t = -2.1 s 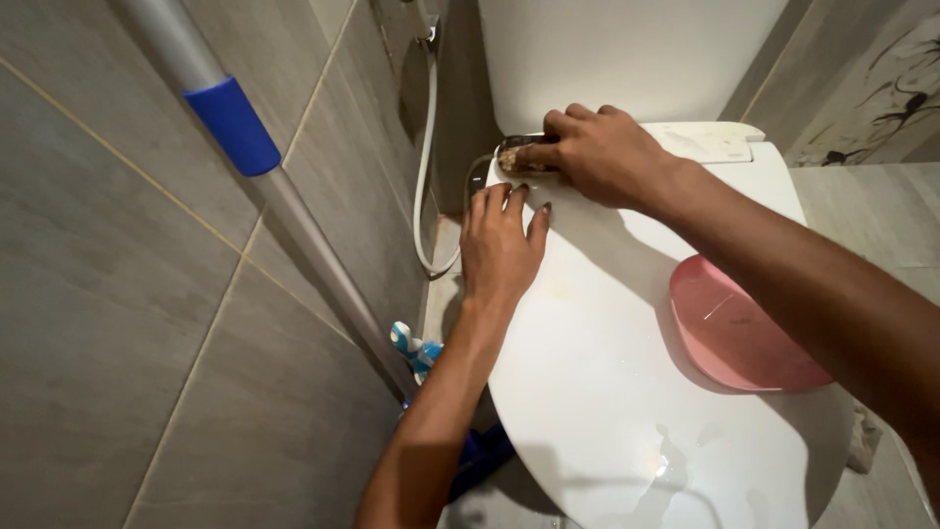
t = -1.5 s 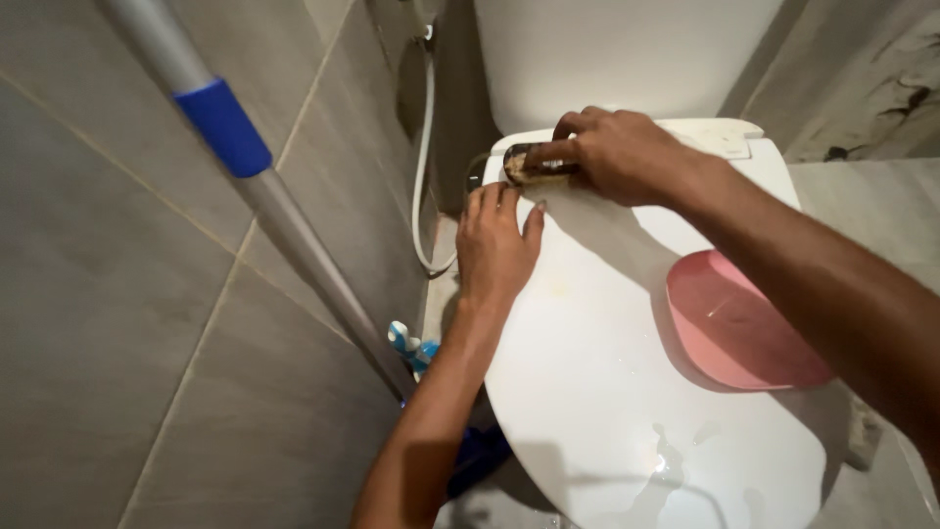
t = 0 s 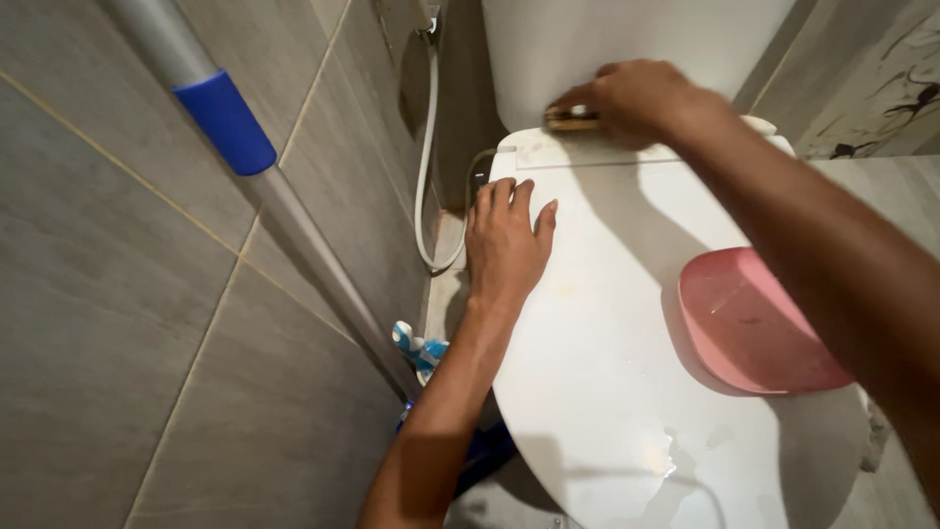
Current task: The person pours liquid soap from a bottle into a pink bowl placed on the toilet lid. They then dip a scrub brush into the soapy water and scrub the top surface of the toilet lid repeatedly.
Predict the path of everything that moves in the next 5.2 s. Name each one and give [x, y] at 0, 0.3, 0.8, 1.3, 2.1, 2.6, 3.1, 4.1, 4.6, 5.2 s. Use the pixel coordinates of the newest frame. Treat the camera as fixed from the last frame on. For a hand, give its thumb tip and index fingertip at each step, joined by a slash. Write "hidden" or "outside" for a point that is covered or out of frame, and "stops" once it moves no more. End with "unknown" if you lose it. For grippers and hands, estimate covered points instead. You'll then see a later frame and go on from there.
wooden scrub brush: [579, 119] [552, 124] [575, 123] [591, 120] [709, 115] [730, 130] [745, 137] [749, 135] [715, 141] [715, 116]
left hand: [552, 205]/[529, 185] [555, 206]/[533, 186] [586, 201]/[556, 178] [614, 215]/[589, 175] [611, 213]/[591, 183] stops
right hand: [572, 134]/[559, 104] [564, 147]/[542, 113] [609, 136]/[572, 99] [622, 132]/[582, 105] [725, 129]/[709, 104] [742, 154]/[731, 124] [751, 164]/[742, 137] [761, 161]/[749, 136] [732, 164]/[720, 141] [733, 135]/[715, 110]

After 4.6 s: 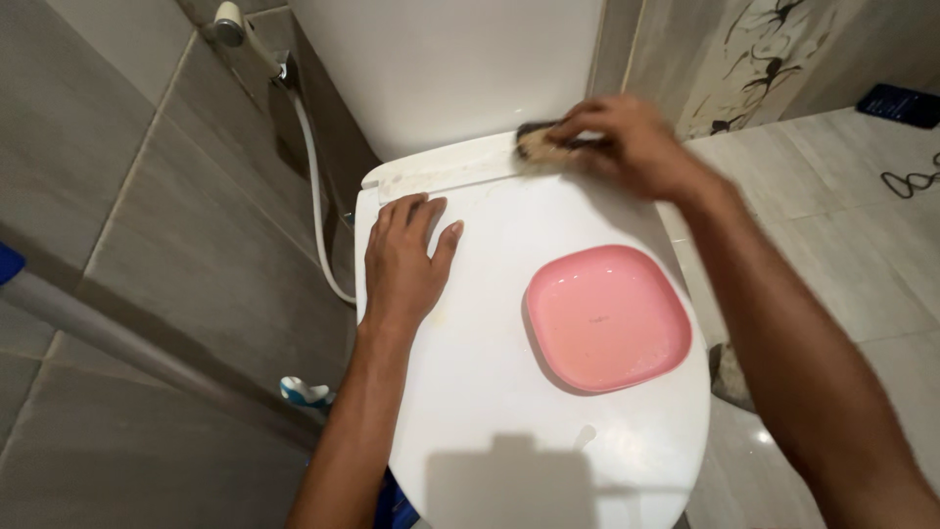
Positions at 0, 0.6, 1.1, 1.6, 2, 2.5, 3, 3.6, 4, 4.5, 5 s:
wooden scrub brush: [552, 144] [551, 120] [472, 153] [420, 151] [427, 144] [446, 143] [501, 146] [563, 127] [527, 140] [524, 140] [553, 133]
right hand: [572, 163]/[557, 143] [570, 136]/[551, 115] [487, 161]/[469, 143] [426, 159]/[416, 140] [433, 160]/[421, 138] [454, 163]/[442, 137] [526, 164]/[500, 137] [578, 145]/[562, 120] [545, 157]/[526, 133] [550, 153]/[529, 129] [570, 152]/[555, 127]

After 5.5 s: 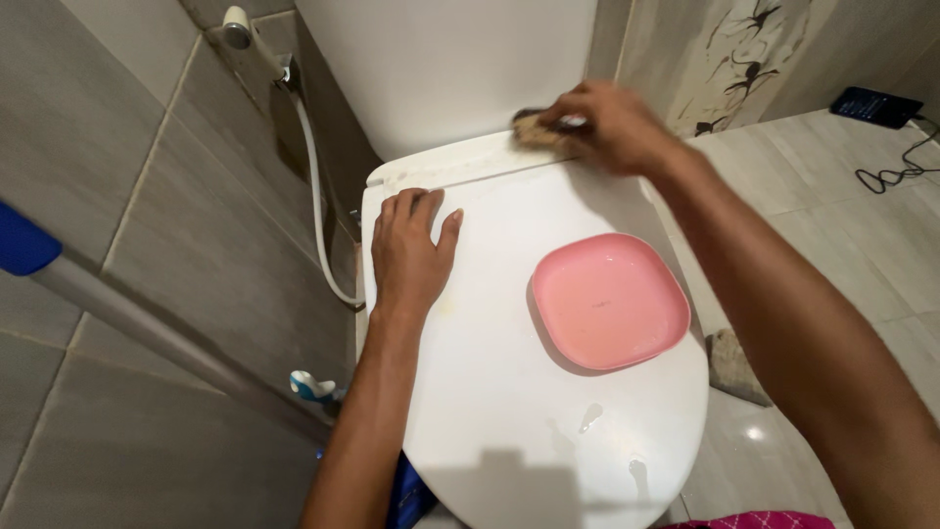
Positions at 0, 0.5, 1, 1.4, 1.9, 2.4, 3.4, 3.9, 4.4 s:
wooden scrub brush: [549, 131] [561, 121] [573, 113] [571, 115] [571, 119] [572, 112] [576, 129] [577, 129] [552, 135]
right hand: [561, 147]/[550, 122] [569, 143]/[558, 116] [579, 135]/[571, 105] [580, 139]/[564, 110] [584, 136]/[561, 114] [584, 128]/[561, 104] [590, 151]/[569, 125] [589, 153]/[572, 126] [566, 156]/[546, 130]

